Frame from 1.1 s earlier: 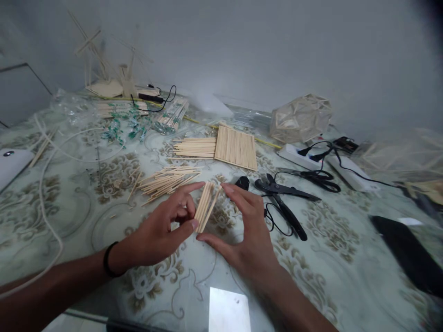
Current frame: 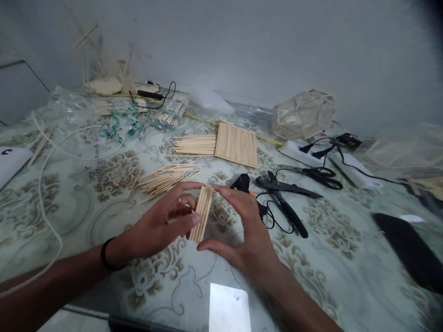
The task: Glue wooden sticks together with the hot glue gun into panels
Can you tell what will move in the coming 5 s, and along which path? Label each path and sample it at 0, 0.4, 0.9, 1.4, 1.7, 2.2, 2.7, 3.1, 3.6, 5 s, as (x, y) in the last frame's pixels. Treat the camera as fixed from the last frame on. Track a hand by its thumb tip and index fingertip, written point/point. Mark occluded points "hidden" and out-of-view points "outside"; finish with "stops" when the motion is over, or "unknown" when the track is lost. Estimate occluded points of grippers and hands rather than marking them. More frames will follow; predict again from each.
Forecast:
narrow panel of wooden sticks: (201, 214) (197, 220) (198, 223) (198, 224) (198, 224) (198, 225) (197, 213) (200, 204) (208, 205) (205, 206)
left hand: (201, 215)/(205, 190) (202, 208)/(197, 216) (205, 213)/(197, 222) (203, 210)/(199, 222) (203, 211)/(200, 223) (202, 212)/(202, 223) (197, 202)/(195, 213) (194, 197)/(192, 205) (198, 201)/(192, 211) (188, 200)/(189, 206)
right hand: (197, 244)/(218, 188) (194, 253)/(206, 194) (195, 252)/(208, 197) (196, 252)/(210, 202) (194, 253)/(209, 204) (195, 257)/(208, 205) (202, 242)/(210, 198) (215, 220)/(217, 231) (228, 212)/(228, 229) (225, 207)/(227, 209)

